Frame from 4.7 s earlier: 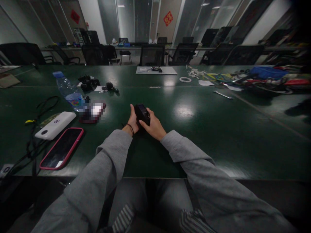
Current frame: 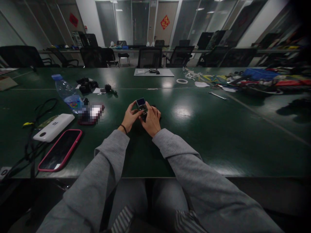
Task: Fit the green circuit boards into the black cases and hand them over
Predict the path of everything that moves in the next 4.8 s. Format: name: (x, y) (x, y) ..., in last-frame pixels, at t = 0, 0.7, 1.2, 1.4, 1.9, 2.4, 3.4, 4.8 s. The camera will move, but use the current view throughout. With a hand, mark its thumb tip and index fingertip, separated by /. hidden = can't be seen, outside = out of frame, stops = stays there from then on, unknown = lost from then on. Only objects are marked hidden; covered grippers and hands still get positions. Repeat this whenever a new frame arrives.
green circuit board with small screen: (141, 107) (135, 107) (133, 110) (133, 110) (133, 109) (134, 110) stops
left hand: (144, 111)/(137, 101) (137, 109)/(130, 101) (130, 102)/(136, 105) (133, 102)/(137, 105) (131, 102)/(137, 104) (132, 101)/(139, 104) stops
right hand: (141, 117)/(145, 102) (152, 112)/(158, 106) (148, 117)/(154, 108) (151, 116)/(154, 108) (156, 108)/(157, 106) (157, 106)/(149, 109) (156, 107)/(153, 108) (153, 115)/(154, 108)

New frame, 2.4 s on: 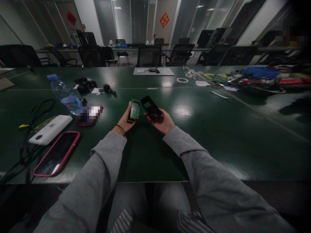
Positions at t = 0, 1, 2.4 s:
right hand: (157, 107)/(149, 110) (156, 108)/(153, 109) (153, 115)/(154, 108)

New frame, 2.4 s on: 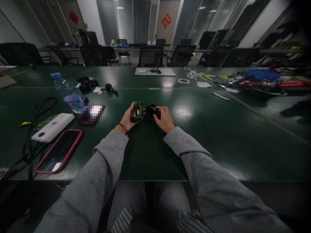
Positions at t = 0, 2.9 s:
green circuit board with small screen: (137, 112) (261, 128)
right hand: (155, 115)/(156, 108) (201, 106)/(207, 100)

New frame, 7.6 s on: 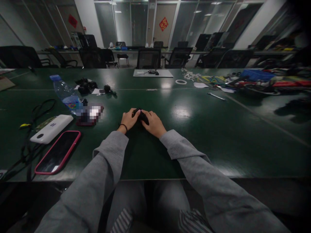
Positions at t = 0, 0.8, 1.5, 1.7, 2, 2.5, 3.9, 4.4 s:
black plastic case: (141, 116) (145, 113) (145, 108) stops
left hand: (140, 111)/(139, 111) (143, 110)/(138, 103) (145, 114)/(140, 105) stops
right hand: (143, 121)/(142, 111) (146, 114)/(146, 110) stops

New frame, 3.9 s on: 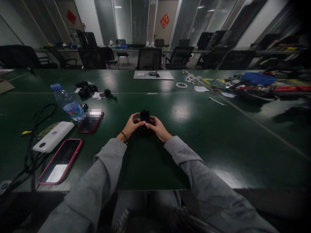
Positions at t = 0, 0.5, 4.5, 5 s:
right hand: (146, 125)/(148, 118) (146, 124)/(147, 117) (151, 121)/(154, 113) (150, 122)/(153, 113)

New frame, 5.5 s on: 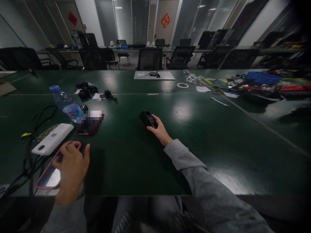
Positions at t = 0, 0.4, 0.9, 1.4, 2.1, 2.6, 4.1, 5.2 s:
black plastic case: (148, 120) (150, 119) (149, 119) (147, 120) (157, 114) (153, 119) stops
right hand: (147, 127)/(151, 115) (149, 125)/(154, 114) (147, 126)/(153, 113) (145, 127)/(150, 113) (155, 119)/(163, 109) (151, 124)/(156, 114) (161, 117)/(160, 116) (161, 117)/(159, 117)

